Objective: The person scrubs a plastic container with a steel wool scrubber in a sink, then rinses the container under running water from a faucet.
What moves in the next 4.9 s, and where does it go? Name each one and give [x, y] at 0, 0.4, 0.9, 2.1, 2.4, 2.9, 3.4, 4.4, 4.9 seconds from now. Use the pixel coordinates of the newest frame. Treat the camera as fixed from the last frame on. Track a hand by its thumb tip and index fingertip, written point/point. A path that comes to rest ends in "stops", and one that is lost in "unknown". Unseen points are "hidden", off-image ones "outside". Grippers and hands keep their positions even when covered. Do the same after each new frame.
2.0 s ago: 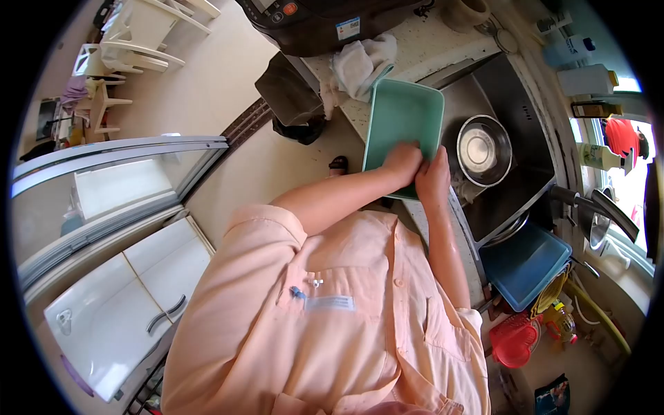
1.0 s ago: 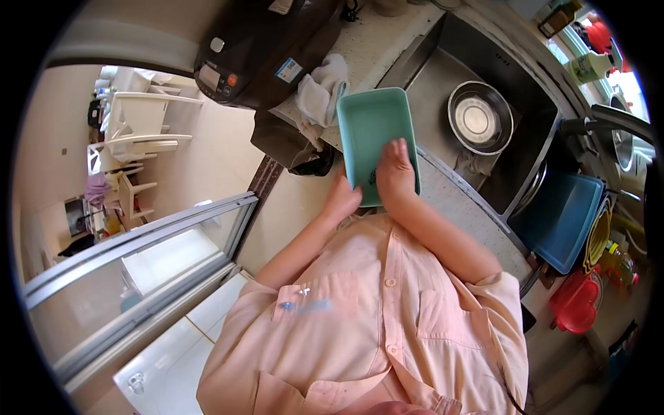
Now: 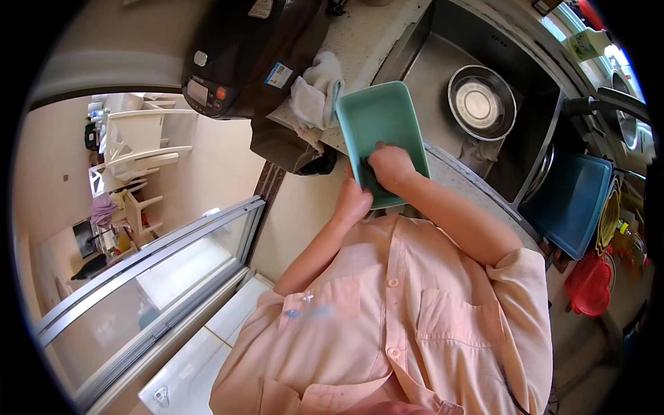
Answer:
steel wool scrubber: [368, 167] [364, 164] [353, 135] [352, 154] [354, 147] [362, 128] [359, 148] [363, 127] [374, 172]
left hand: [363, 186]/[356, 154] [362, 186]/[350, 151] [364, 186]/[348, 151] [360, 164]/[345, 134] [360, 166]/[348, 136] [364, 169]/[350, 133] [361, 169]/[354, 135] [363, 159]/[351, 131] [363, 156]/[350, 131]
right hand: [377, 158]/[378, 160] [373, 161]/[367, 154] [355, 135]/[347, 128] [356, 147]/[356, 138] [358, 148]/[355, 145] [367, 131]/[363, 121] [359, 143]/[360, 135] [372, 144]/[364, 126] [379, 183]/[378, 184]

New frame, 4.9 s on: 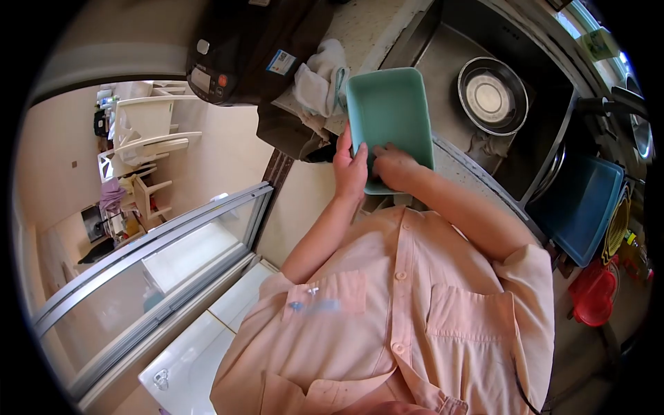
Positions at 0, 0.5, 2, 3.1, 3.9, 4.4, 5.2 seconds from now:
teal rectangular plastic container: [390, 129] [392, 128] [398, 129] [391, 127] [357, 129] [468, 24] [402, 93]
steel wool scrubber: [378, 162] [375, 164] [382, 92] [379, 125] [435, 125] [473, 127] [440, 131]
left hand: [365, 144]/[353, 119] [365, 147]/[352, 118] [365, 150]/[358, 115] [358, 151]/[348, 116] [340, 151]/[346, 108] [472, 64]/[501, 53] [382, 65]/[385, 6]
right hand: [382, 174]/[381, 174] [379, 169]/[377, 162] [377, 95]/[377, 88] [383, 132]/[378, 129] [366, 108]/[368, 103] [474, 122]/[482, 110] [436, 101]/[426, 104]

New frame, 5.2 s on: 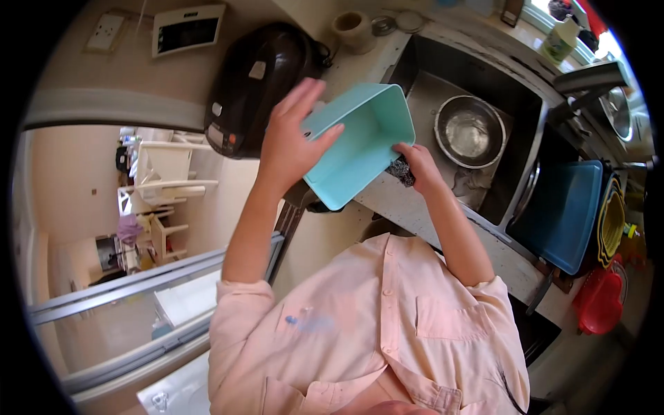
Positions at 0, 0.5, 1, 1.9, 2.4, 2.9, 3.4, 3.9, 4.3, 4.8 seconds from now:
teal rectangular plastic container: [357, 143] [321, 169] [325, 174] [327, 167] [320, 164] [327, 162] [330, 160] [337, 162] [335, 162] [331, 161]
steel wool scrubber: [402, 170] [404, 188] [356, 181] [341, 190] [342, 191] [347, 186] [366, 170] [342, 192] [345, 152] [340, 161]
left hand: [325, 127]/[322, 84] [295, 182]/[259, 155] [324, 177]/[294, 142] [321, 170]/[295, 136] [321, 168]/[296, 133] [330, 168]/[307, 131] [343, 167]/[318, 128] [334, 165]/[311, 127] [325, 163]/[301, 126] [325, 162]/[302, 125]
right hand: [396, 145]/[390, 149] [384, 171]/[392, 174] [359, 188]/[354, 173] [345, 195]/[342, 195] [344, 191]/[341, 191] [346, 189]/[342, 188] [370, 179]/[362, 173] [344, 193]/[333, 189] [346, 167]/[346, 164] [345, 160]/[343, 152]

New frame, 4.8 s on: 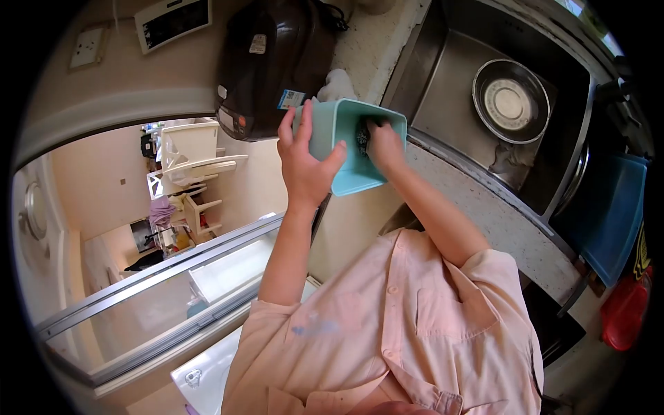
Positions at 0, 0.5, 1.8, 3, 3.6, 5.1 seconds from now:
teal rectangular plastic container: [350, 144] [349, 139] [435, 107] [456, 60] [476, 70] [473, 67]
steel wool scrubber: [365, 137] [368, 153] [495, 132] [503, 107] [494, 41] hidden
left hand: [343, 146]/[311, 103] [293, 130]/[295, 113] [435, 186]/[461, 188] [436, 54]/[442, 61] [471, 67]/[455, 81] [477, 77]/[481, 78]
right hand: [371, 135]/[368, 126] [374, 144]/[377, 132] [506, 122]/[486, 111] [494, 114]/[503, 104] [489, 43]/[494, 35] [509, 78]/[505, 82]

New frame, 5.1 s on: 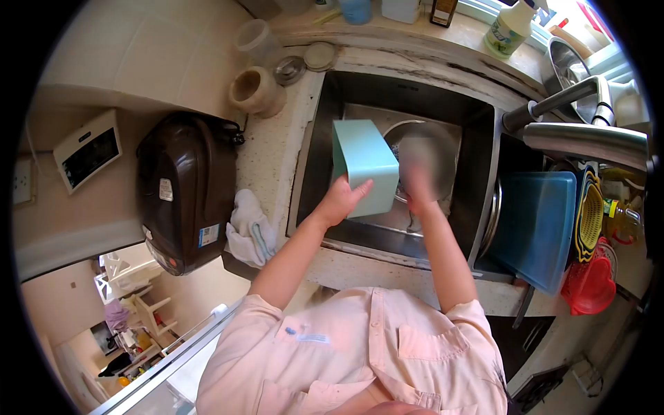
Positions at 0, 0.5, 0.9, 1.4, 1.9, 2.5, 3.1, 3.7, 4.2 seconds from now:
teal rectangular plastic container: [365, 167] [362, 181] [367, 192] [347, 173] [347, 168] [360, 172] [359, 177] [363, 172] [364, 196]
steel wool scrubber: hidden [403, 163] [370, 160] [414, 159] [361, 182] [399, 157] [394, 161] [385, 165] [389, 158]
left hand: [370, 180]/[375, 173] [326, 155]/[355, 155] [333, 164]/[363, 164] [331, 164]/[346, 158] [335, 166]/[355, 162] [350, 164]/[363, 159] [336, 159]/[353, 165] [331, 145]/[353, 156] [338, 174]/[344, 179]
right hand: [405, 158]/[402, 157] [404, 165]/[401, 154] [377, 168]/[372, 150] [414, 156]/[416, 145] [363, 188]/[364, 173] [397, 174]/[396, 162] [405, 148]/[406, 139] [381, 184]/[380, 163] [391, 151]/[380, 151]

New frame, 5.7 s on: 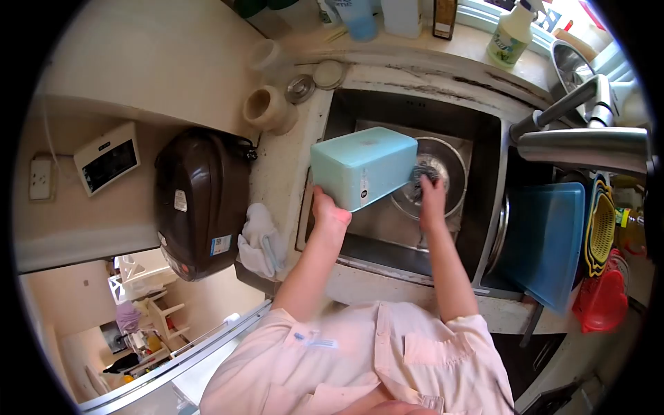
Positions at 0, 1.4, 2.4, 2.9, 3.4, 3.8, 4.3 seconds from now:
steel wool scrubber: [424, 178] [386, 189] [381, 180] [421, 165] [424, 185] [420, 189] [417, 204]
left hand: [313, 182]/[329, 174] [344, 193]/[355, 185] [337, 189]/[349, 178] [330, 187]/[339, 176] [338, 187]/[348, 175] [332, 191]/[342, 179] [340, 180]/[355, 172]
right hand: [422, 176]/[423, 170] [392, 203]/[386, 184] [377, 195]/[374, 182] [414, 171]/[417, 165] [414, 187]/[423, 180] [424, 182]/[419, 183] [414, 193]/[411, 193]

